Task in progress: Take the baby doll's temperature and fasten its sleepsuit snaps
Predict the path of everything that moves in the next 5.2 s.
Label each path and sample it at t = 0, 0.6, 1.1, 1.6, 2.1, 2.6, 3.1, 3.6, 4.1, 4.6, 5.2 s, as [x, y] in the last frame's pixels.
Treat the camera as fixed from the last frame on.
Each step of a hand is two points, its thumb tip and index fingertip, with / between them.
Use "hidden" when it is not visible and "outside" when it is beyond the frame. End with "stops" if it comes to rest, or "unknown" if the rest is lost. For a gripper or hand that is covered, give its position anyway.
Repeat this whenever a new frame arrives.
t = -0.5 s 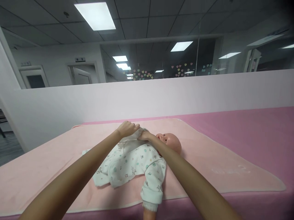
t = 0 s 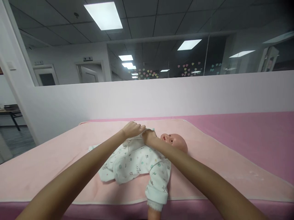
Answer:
left hand: [140, 128]/[140, 129] [136, 133]/[140, 132] [130, 143]/[133, 144] [147, 134]/[145, 135] [145, 135]/[142, 137] [143, 135]/[140, 137] [140, 136]/[138, 140] stops
right hand: [139, 139]/[140, 136] [144, 137]/[145, 134] [153, 143]/[150, 144] [162, 144]/[160, 149] [169, 134]/[167, 137] [177, 135]/[169, 138] [177, 137]/[171, 138] [177, 137]/[170, 138] [177, 137]/[170, 139] [177, 137]/[171, 139] [181, 135]/[176, 137]

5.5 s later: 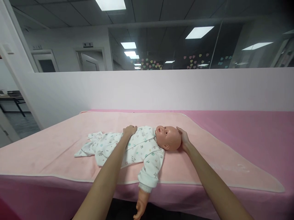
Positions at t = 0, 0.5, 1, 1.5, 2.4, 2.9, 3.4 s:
left hand: [136, 127]/[135, 130] [136, 127]/[135, 130] [136, 127]/[135, 130] [136, 127]/[135, 131] [136, 127]/[136, 130] [136, 121]/[140, 119] [153, 133]/[152, 131]

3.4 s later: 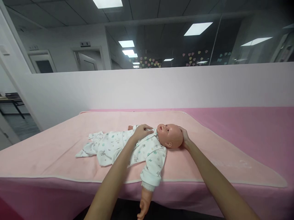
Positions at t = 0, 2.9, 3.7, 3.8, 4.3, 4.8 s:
thermometer with blue tip: hidden [143, 133] hidden hidden hidden [149, 128]
left hand: [154, 132]/[153, 130] [141, 122]/[139, 127] [141, 122]/[140, 127] [141, 123]/[140, 127] [147, 130]/[143, 133] [149, 131]/[146, 137]
right hand: [175, 127]/[167, 128] [144, 132]/[142, 127] [144, 133]/[145, 122] [143, 133]/[143, 123] [141, 134]/[140, 128] [148, 129]/[148, 123]

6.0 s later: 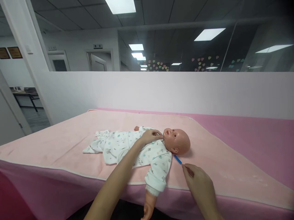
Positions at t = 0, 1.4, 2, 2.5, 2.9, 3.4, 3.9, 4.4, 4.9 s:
left hand: [163, 137]/[162, 137] [152, 126]/[151, 128] [158, 134]/[159, 133] [156, 136]/[160, 135] [155, 135]/[158, 136] [155, 138]/[158, 137] [155, 138]/[157, 137] [154, 139]/[156, 138] [152, 136]/[154, 135]
right hand: [186, 166]/[184, 168] [156, 142]/[151, 134] [159, 141]/[151, 137] [159, 138]/[153, 135] [159, 139]/[153, 134] [159, 139]/[154, 134] [159, 139]/[154, 134] [159, 139]/[154, 135] [153, 139]/[150, 138]

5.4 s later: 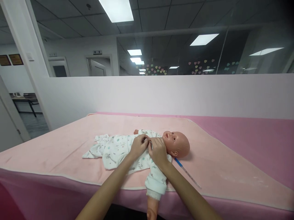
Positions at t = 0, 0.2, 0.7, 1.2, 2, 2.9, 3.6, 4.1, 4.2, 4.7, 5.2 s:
left hand: [147, 141]/[150, 141] [142, 138]/[144, 139] [142, 140]/[143, 144] [143, 140]/[145, 143] [143, 142]/[145, 140] [142, 141]/[146, 137] [139, 142]/[142, 144] [141, 145]/[143, 144] stops
right hand: [151, 143]/[148, 142] [146, 142]/[142, 140] [148, 147]/[147, 146] [148, 145]/[146, 146] [148, 144]/[144, 142] [146, 145]/[141, 141] [144, 144]/[140, 142] [145, 144]/[141, 141] stops

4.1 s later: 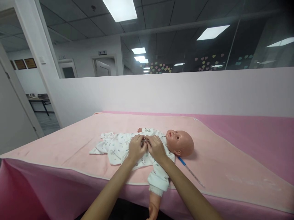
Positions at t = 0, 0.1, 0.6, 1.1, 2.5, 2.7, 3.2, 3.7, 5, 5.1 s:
left hand: [144, 143]/[146, 142] [144, 142]/[146, 142] [144, 143]/[146, 142] [144, 143]/[146, 141] [144, 143]/[146, 141] [144, 144]/[146, 141] [144, 143]/[146, 143] [143, 143]/[145, 141] [139, 142]/[140, 142] [138, 143]/[139, 142]
right hand: [148, 141]/[144, 138] [148, 141]/[144, 139] [149, 141]/[145, 139] [150, 142]/[146, 139] [150, 142]/[147, 141] [150, 142]/[147, 143] [149, 145]/[147, 145] [147, 143]/[147, 143] [148, 146]/[142, 144] [147, 146]/[141, 143]

